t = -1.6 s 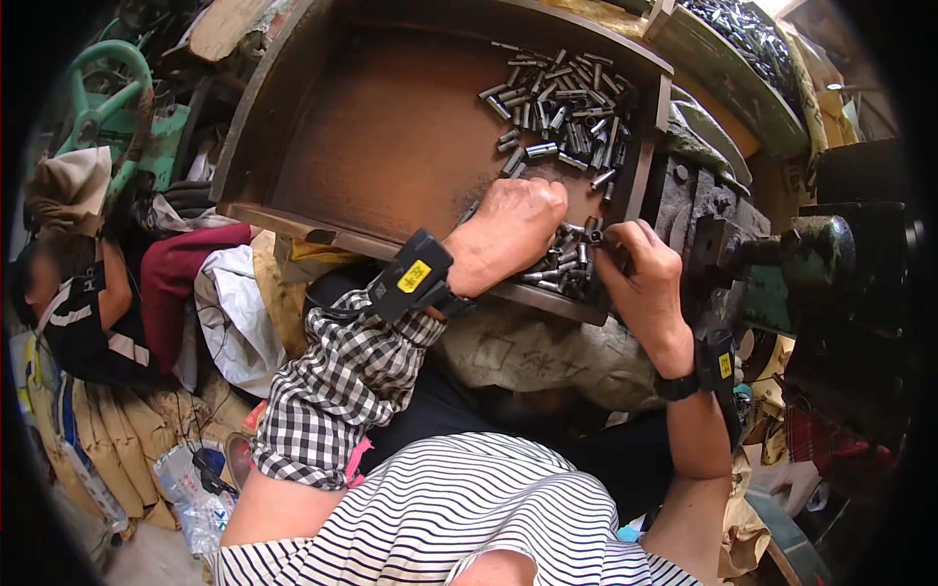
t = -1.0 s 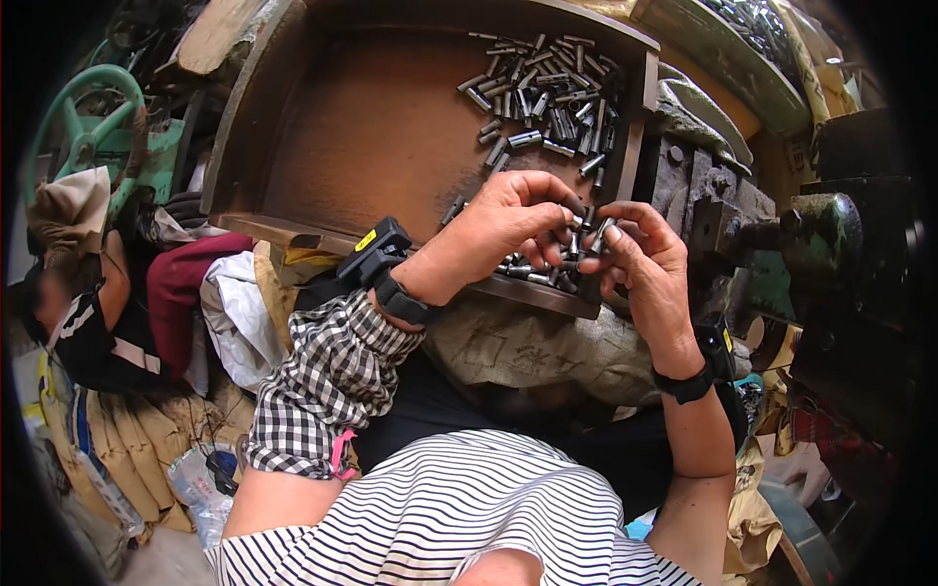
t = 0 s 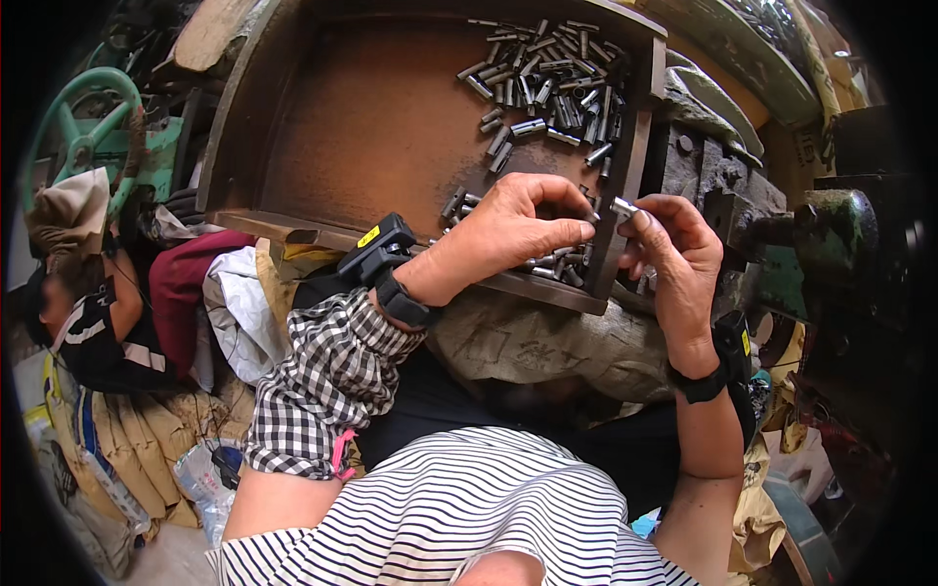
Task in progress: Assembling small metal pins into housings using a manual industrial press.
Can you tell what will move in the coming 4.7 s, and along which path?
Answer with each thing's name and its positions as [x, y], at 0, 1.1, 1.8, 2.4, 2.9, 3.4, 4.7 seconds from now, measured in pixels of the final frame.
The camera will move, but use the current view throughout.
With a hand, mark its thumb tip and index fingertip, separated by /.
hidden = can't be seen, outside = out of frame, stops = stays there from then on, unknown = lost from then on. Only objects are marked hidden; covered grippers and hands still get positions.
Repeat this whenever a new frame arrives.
metal cylindrical housing: [626, 209] [612, 230] [607, 226] [606, 230] [610, 231] [618, 233] hidden
left hand: [589, 227]/[586, 220] [592, 234]/[596, 229] [581, 208]/[589, 205] [590, 219]/[598, 212] [592, 219]/[596, 214] [597, 230]/[601, 221] [491, 188]/[487, 175]
right hand: [637, 217]/[634, 212] [633, 219]/[625, 226] [630, 218]/[619, 228] [634, 218]/[624, 226] [641, 222]/[635, 229] [643, 225]/[640, 230] [601, 162]/[597, 154]

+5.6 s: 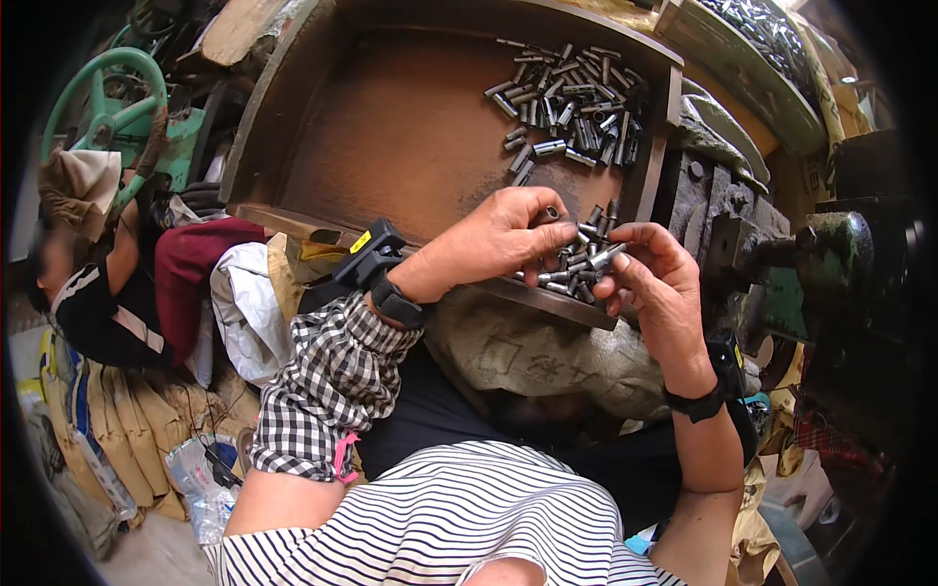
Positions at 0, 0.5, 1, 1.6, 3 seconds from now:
metal cylindrical housing: [607, 256] [606, 254] [614, 245] [614, 249] [582, 246]
dark metal sleeve: [545, 217] [557, 209] [564, 207] [569, 228] hidden
left hand: [575, 225]/[567, 234] [578, 233]/[582, 230] [575, 224]/[587, 223] [590, 246]/[597, 233] [571, 242]/[568, 234]
right hand: [622, 251]/[614, 237] [629, 245]/[622, 253] [639, 238]/[633, 254] [641, 239]/[636, 261] unknown

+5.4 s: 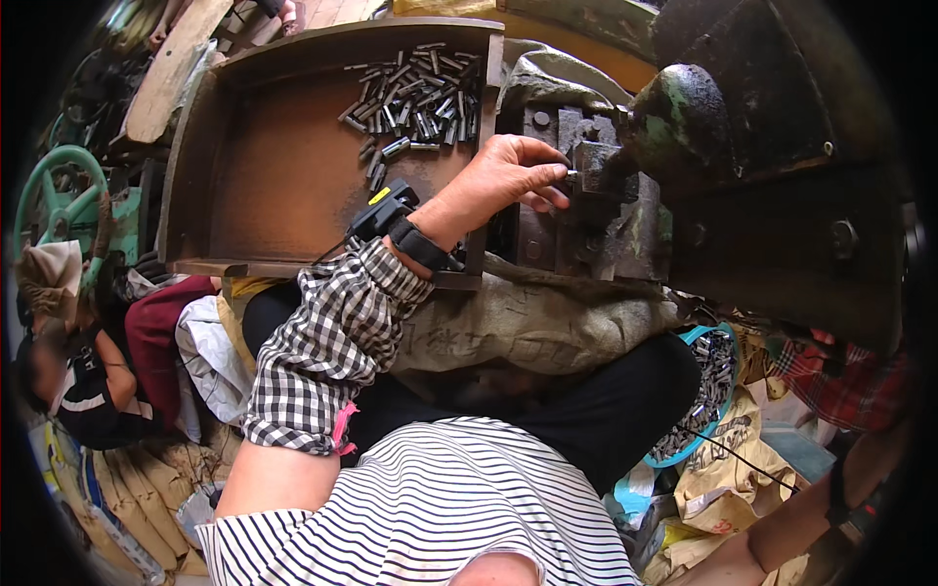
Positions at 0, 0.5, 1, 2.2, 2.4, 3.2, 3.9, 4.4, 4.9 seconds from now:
metal cylindrical housing: hidden hidden hidden [463, 208] [475, 208] [464, 206] [459, 208] [455, 253] hidden
green press handwheel with red cloth: hidden [837, 370] [822, 358] hidden hidden hidden hidden hidden hidden
left hand: [563, 169]/[567, 164] [563, 173]/[560, 172] [388, 222]/[386, 198] [403, 224]/[405, 217] [411, 207]/[402, 198] [431, 201]/[442, 197] [437, 200]/[443, 203] [451, 264]/[468, 223] [367, 170]/[380, 156]

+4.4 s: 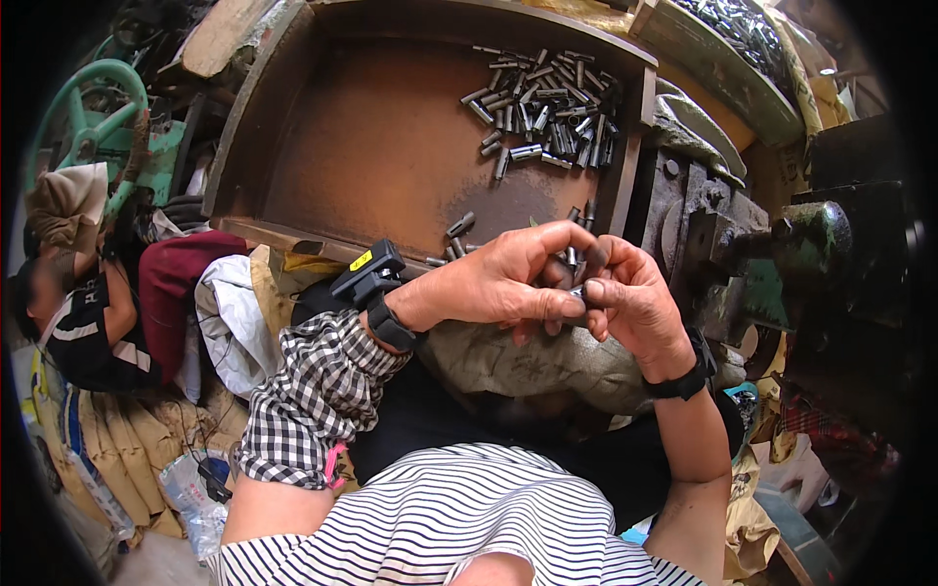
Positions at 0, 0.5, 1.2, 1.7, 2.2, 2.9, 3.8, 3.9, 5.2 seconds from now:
metal cylindrical housing: hidden hidden [578, 221] [593, 246] [588, 248] [585, 251] [587, 244] [587, 244] [584, 255]
left hand: [580, 308]/[597, 264] [486, 170]/[499, 158] [484, 219]/[471, 207] [508, 235]/[492, 218] [504, 249]/[489, 235] [514, 257]/[498, 240] [565, 227]/[570, 220] [564, 223]/[568, 217] [572, 247]/[573, 245]
right hand: [597, 285]/[599, 275] [567, 137]/[577, 131] [582, 232]/[588, 205] [601, 255]/[602, 246] [596, 256]/[597, 248] [591, 256]/[592, 248] [603, 244]/[596, 241] [604, 243]/[596, 241] [598, 253]/[597, 249]

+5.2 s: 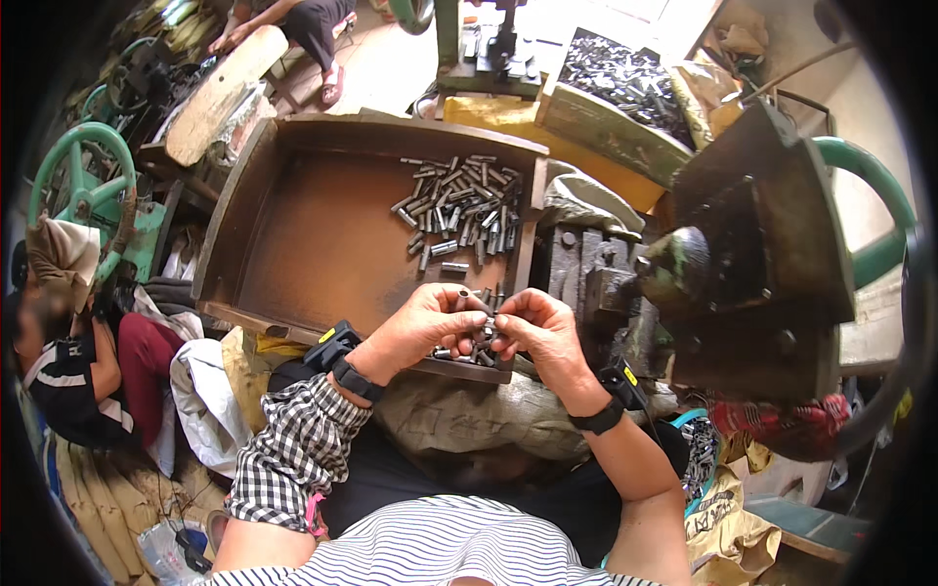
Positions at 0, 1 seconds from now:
metal cylindrical housing: [492, 321] [567, 287]
green press handwheel with red cloth: [857, 286] [818, 282]
left hand: [481, 316]/[484, 314] [552, 287]/[550, 284]
right hand: [503, 317]/[503, 314] [789, 404]/[804, 390]

